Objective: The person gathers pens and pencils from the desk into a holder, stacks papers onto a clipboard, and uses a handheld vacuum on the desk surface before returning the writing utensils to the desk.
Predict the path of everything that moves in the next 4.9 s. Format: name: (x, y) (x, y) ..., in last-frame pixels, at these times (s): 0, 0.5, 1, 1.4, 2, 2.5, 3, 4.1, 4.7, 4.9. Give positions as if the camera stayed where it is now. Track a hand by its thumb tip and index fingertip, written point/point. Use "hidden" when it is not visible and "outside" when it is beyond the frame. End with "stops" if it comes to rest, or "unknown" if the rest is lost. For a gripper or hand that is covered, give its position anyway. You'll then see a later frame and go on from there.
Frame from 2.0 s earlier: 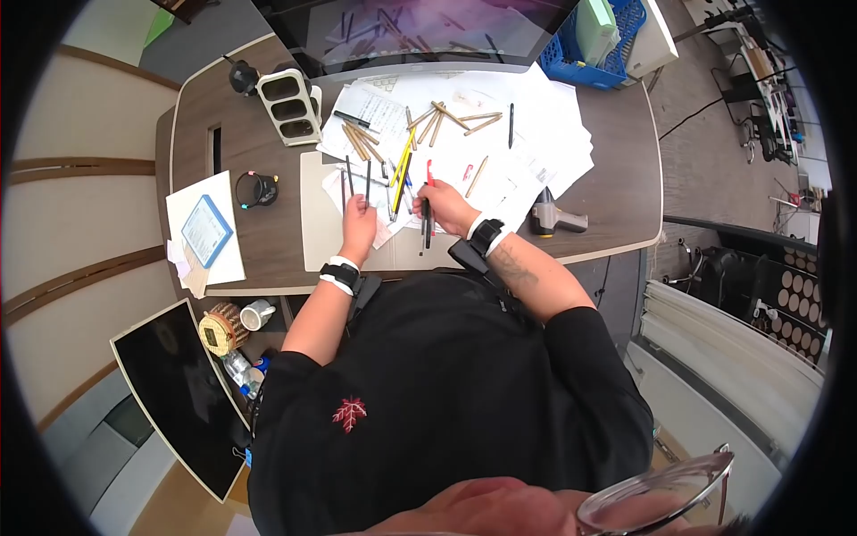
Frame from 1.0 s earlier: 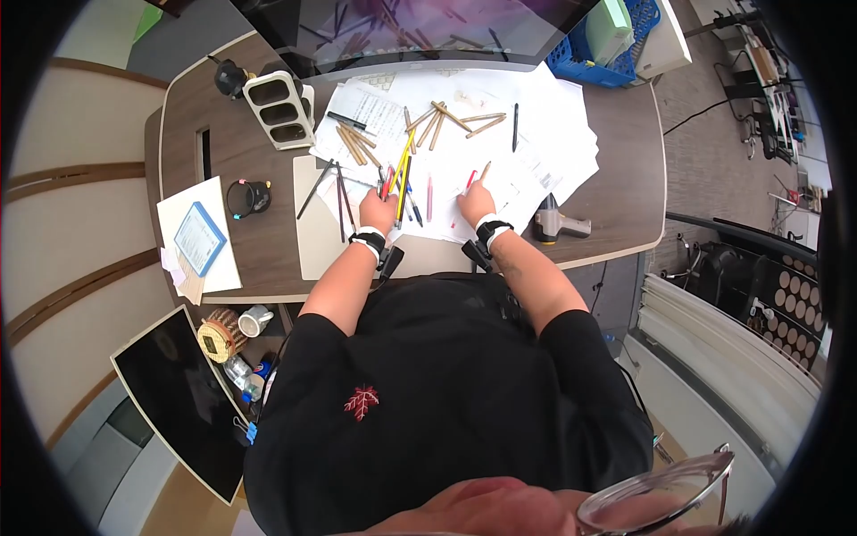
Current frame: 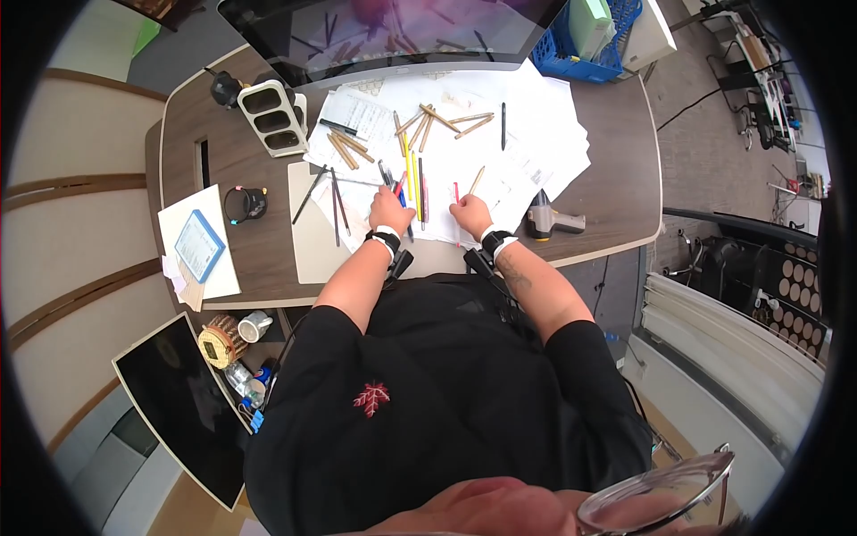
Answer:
bunch of ballpoint pens: (396, 188) (390, 202) (392, 207) (393, 211) (411, 235) (421, 258) (404, 242) (365, 229) (372, 208) (368, 211)
red-capped pen: (457, 202) (458, 215) (458, 226) (452, 231) (422, 240) hidden hidden hidden hidden hidden
blue pen: (406, 210) (405, 233) (396, 235) (390, 233) hidden hidden hidden hidden hidden hidden
black pen: (503, 126) (503, 126) (503, 126) (503, 126) (503, 126) (503, 126) (503, 126) (468, 156) hidden hidden
left hand: (411, 210)/(388, 196) (394, 224)/(380, 215) (393, 235)/(383, 226) (391, 231)/(382, 226) (423, 254)/(423, 237) (437, 270)/(432, 261) (426, 247)/(413, 245) (371, 216)/(368, 213) (388, 197)/(381, 202) (390, 206)/(385, 216)
right hand: (453, 206)/(460, 209) (453, 213)/(458, 216) (452, 222)/(456, 224) (447, 226)/(449, 228) (418, 244)/(420, 236) (414, 214)/(403, 209) (474, 146)/(477, 133) (465, 144)/(467, 149) (399, 208)/(387, 214) (394, 208)/(379, 217)

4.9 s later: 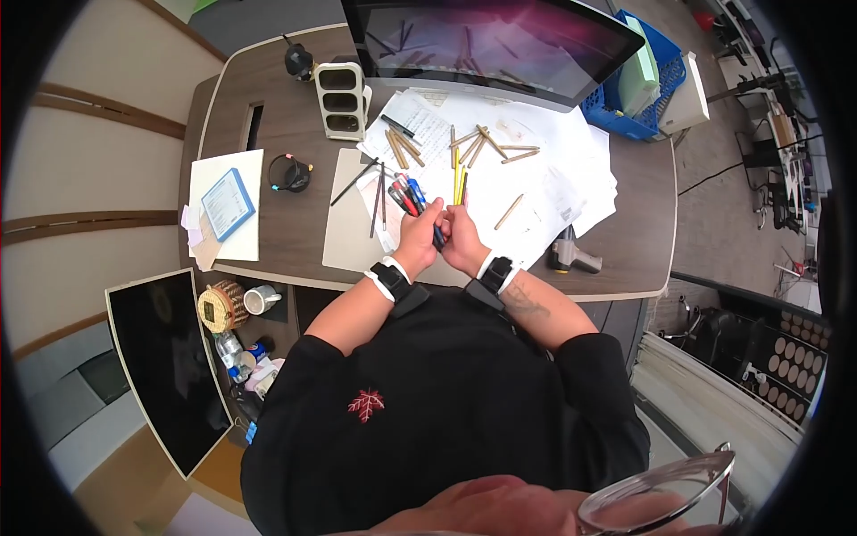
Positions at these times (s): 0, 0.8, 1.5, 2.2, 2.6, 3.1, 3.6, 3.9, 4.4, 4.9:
bunch of ballpoint pens: (416, 206) (302, 162) (287, 172) stops
bunch of dark pencils: (375, 193) (375, 193) (375, 193) (378, 192) (358, 186) (372, 190) (413, 211) (415, 213) (435, 221) (444, 238)
bunch of yellow and black pencils: (461, 186) (461, 186) (461, 186) (461, 186) (461, 186) (461, 186) (463, 182) (455, 192) (457, 213) (461, 230)
left hand: (442, 205)/(436, 213) (305, 181)/(301, 180) (265, 179)/(267, 176) (373, 185)/(358, 166) (360, 206)/(355, 195) (376, 196)/(377, 200) (427, 199)/(427, 202) (427, 198)/(428, 201) (443, 199)/(450, 200) (456, 223)/(463, 214)
right hand: (444, 208)/(429, 213) (489, 230)/(484, 234) (484, 230)/(480, 235) (491, 233)/(488, 234) (503, 242)/(500, 245) (491, 234)/(490, 229) (459, 196)/(470, 194) (447, 201)/(454, 206) (451, 216)/(453, 219) (456, 233)/(462, 229)

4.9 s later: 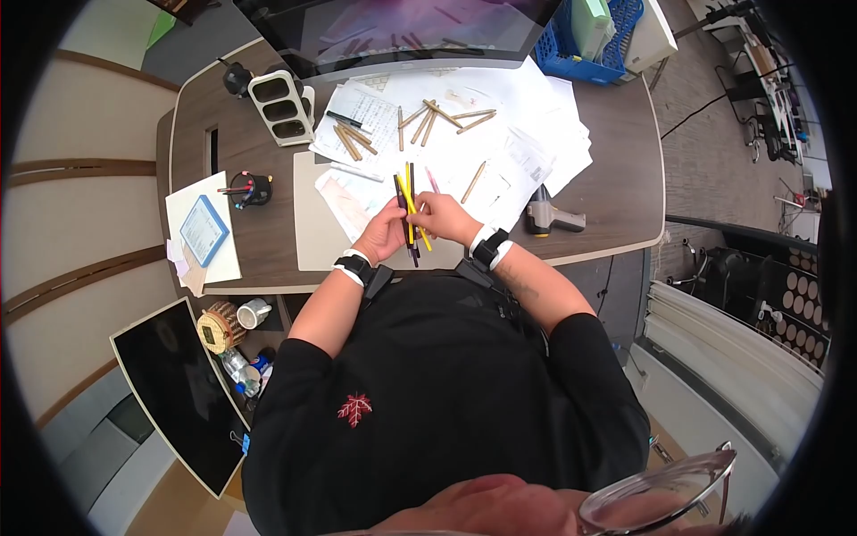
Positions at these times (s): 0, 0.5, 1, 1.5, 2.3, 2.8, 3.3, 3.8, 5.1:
bunch of yellow and black pencils: (411, 214) (416, 236) (420, 245) (396, 228) (284, 147) (286, 122) stops
black marker: (347, 121) (347, 121) (347, 121) (347, 121) (347, 121) (347, 121) (347, 121) (343, 121) (274, 104)
left hand: (407, 208)/(415, 197) (433, 238)/(423, 240) (440, 245)/(432, 245) (376, 200)/(396, 209) (291, 140)/(291, 146) (274, 119)/(281, 119) (330, 148)/(334, 146) (353, 128)/(355, 118) (273, 97)/(274, 100)
right hand: (411, 218)/(418, 212) (440, 206)/(436, 206) (424, 214)/(425, 212) (423, 235)/(432, 230) (410, 212)/(411, 218) (427, 207)/(427, 213) (438, 194)/(446, 184) (447, 198)/(451, 197) (432, 202)/(432, 203)

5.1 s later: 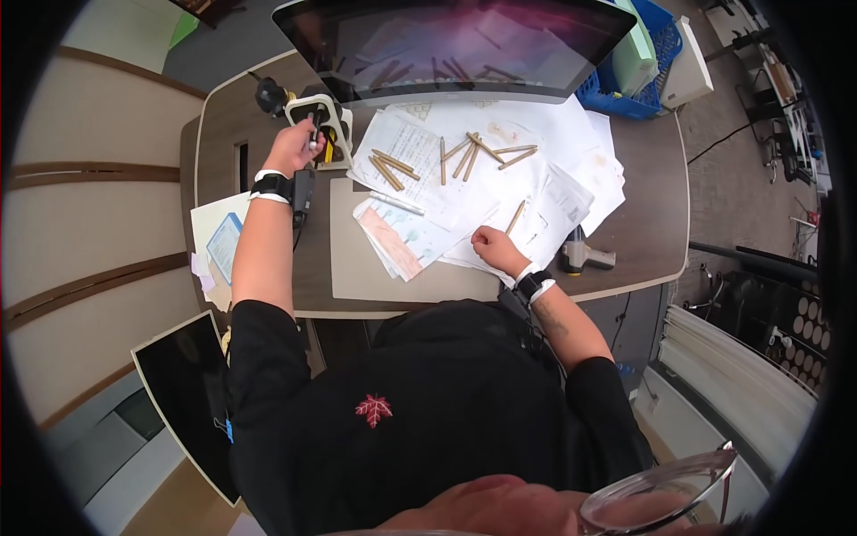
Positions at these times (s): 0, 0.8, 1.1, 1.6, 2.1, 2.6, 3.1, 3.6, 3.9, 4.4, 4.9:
white marker: (398, 204) (401, 205) (399, 217) (315, 127) (313, 120) stops
bunch of wooden pencils: (391, 169) (391, 169) (391, 169) (391, 169) (397, 170) (378, 166) (427, 216) (434, 242) (422, 252) (400, 257) (409, 241)
single wooden pencil: (514, 218) (519, 218) (517, 218) (516, 217) (517, 217) (516, 218) (488, 220) (442, 240) hidden hidden hidden
handful of wooden pencils: (461, 158) (461, 158) (461, 158) (461, 158) (461, 158) (461, 158) (461, 158) (461, 158) (459, 158) (447, 153) (435, 217)
left hand: (314, 124)/(315, 127) (401, 210)/(400, 202) (408, 221)/(403, 217) (319, 146)/(316, 136) (395, 172)/(388, 152) (396, 177)/(391, 174) (436, 226)/(428, 196) (444, 239)/(443, 236) (433, 246)/(429, 241) (411, 251)/(406, 243) (401, 228)/(408, 224)
right hand: (475, 242)/(475, 242) (511, 229)/(521, 228) (510, 229)/(519, 228) (510, 229)/(519, 229) (510, 228)/(519, 230) (510, 230)/(519, 231) (489, 231)/(491, 216) (459, 226)/(459, 216) (462, 166)/(463, 145) (443, 161)/(450, 155) (425, 221)/(425, 216)

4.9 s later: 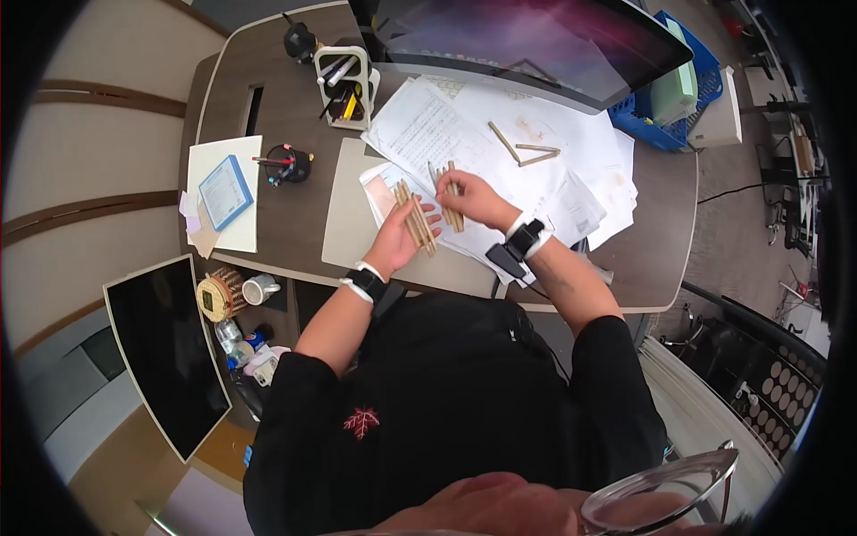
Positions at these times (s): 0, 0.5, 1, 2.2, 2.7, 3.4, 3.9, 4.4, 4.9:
bunch of wooden pencils: (415, 217) (454, 244) (450, 252) (431, 260) (439, 255) (447, 266) (447, 304) (425, 279) (393, 204)
handful of wooden pencils: (450, 197) (465, 250) hidden hidden hidden hidden hidden hidden hidden
three wooden pencils: (526, 150) (526, 150) (526, 150) (516, 157) (517, 161) (439, 234) hidden hidden hidden
left hand: (413, 202)/(420, 198) (460, 238)/(465, 219) (458, 252)/(459, 229) (442, 253)/(434, 246) (447, 249)/(441, 242) (445, 251)/(457, 232) (465, 320)/(466, 308) (438, 272)/(446, 265) (411, 205)/(408, 195)
right hand: (439, 199)/(441, 194) (469, 250)/(466, 224) (496, 240)/(494, 234) (536, 157)/(536, 149) (534, 162)/(531, 159) (461, 274)/(444, 274) (441, 266)/(431, 266) (425, 248)/(435, 254) (412, 200)/(401, 205)

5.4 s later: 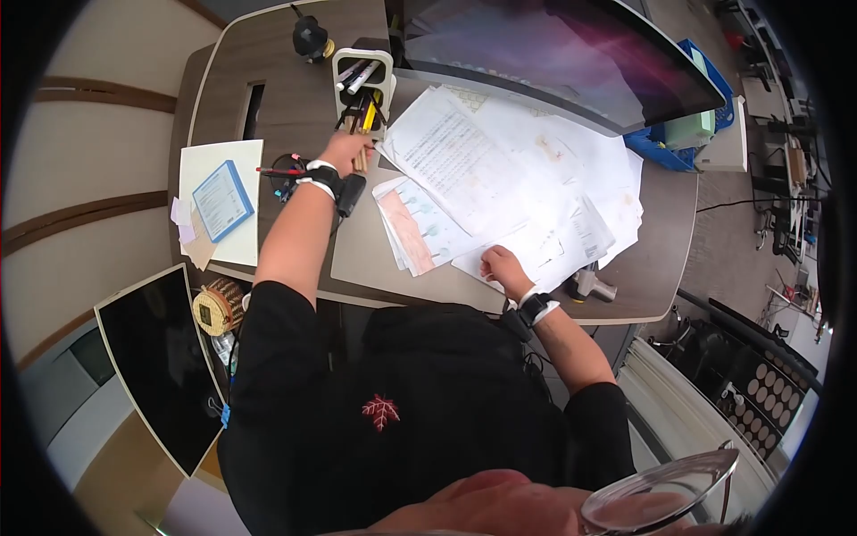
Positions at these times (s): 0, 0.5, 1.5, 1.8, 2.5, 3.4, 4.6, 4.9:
bunch of wooden pencils: (359, 145) (352, 126) (354, 118) stops
stack of printed papers: (447, 155) (447, 155) (447, 155) (447, 155) (447, 155) (458, 162) (460, 220) (473, 223)
colored drawing sheet: (420, 225) (420, 225) (420, 225) (420, 225) (420, 225) (448, 240) (457, 292) (469, 299)
left hand: (371, 140)/(367, 143) (337, 124)/(341, 129) (391, 134)/(392, 138) (379, 132)/(384, 134) (358, 134)/(352, 132) (447, 192)/(431, 189) (422, 240)/(420, 231) (441, 249)/(443, 231)
right hand: (486, 255)/(482, 261) (494, 273)/(492, 279) (503, 276)/(500, 280) (505, 276)/(501, 280) (506, 275)/(501, 278) (527, 232)/(530, 221) (485, 290)/(490, 291) (500, 255)/(506, 251)

